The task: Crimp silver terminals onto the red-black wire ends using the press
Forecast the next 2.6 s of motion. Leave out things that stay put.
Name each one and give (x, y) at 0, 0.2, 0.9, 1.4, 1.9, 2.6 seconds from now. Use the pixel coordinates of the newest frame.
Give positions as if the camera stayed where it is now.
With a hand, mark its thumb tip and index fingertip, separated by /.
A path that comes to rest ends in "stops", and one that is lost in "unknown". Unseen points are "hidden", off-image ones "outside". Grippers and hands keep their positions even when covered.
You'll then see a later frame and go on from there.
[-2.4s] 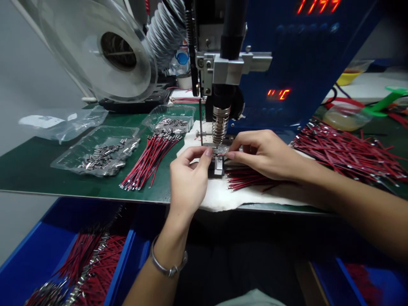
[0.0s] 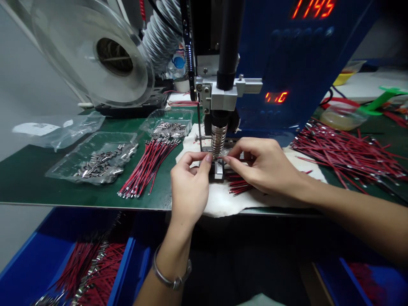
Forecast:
red-black wire: (231, 160) (231, 159) (231, 160) (254, 166) hidden hidden
left hand: (215, 155)/(210, 159) (215, 155)/(210, 158) (213, 154)/(210, 156) (172, 126)/(170, 126) (157, 117)/(155, 119) (129, 153)/(123, 155)
right hand: (229, 160)/(232, 162) (229, 159)/(231, 162) (230, 160)/(229, 161) (252, 167)/(244, 173) unknown

